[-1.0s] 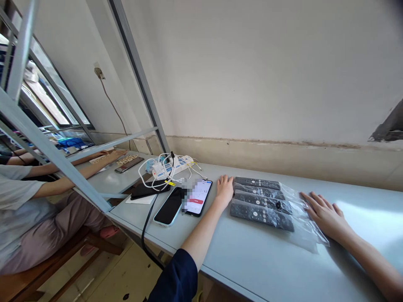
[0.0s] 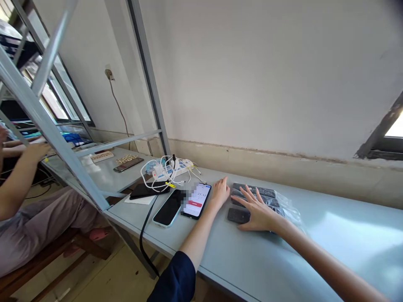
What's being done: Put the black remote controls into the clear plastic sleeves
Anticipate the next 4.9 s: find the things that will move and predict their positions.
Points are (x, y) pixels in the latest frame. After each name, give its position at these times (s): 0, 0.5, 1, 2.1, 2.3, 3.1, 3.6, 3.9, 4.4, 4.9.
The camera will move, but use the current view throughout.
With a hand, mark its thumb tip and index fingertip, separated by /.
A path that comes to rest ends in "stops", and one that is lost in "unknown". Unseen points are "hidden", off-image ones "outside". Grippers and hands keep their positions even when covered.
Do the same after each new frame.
black remote control in clear sleeve: (255, 219) (262, 218) (304, 223) (308, 225) (308, 226) (306, 225) (304, 225) (303, 224) (296, 224) (280, 233)
bunch of black remotes in clear sleeves: (259, 195) (276, 201) (328, 219) (339, 225) (339, 225) (338, 223) stops
left hand: (225, 187)/(228, 179) (231, 185)/(230, 179) (252, 199)/(254, 192) (257, 209)/(259, 205) (257, 209)/(259, 205) (257, 209)/(259, 205) (257, 209)/(259, 206) (257, 209)/(259, 206) (257, 208)/(261, 201) (262, 221)/(277, 205)
right hand: (241, 229)/(232, 198) (241, 205)/(245, 189) (282, 199)/(292, 195) (287, 200)/(301, 200) (288, 201)/(301, 200) (287, 201)/(301, 200) (285, 200)/(292, 197) (284, 212)/(288, 207) (281, 221)/(278, 205) (276, 228)/(261, 215)

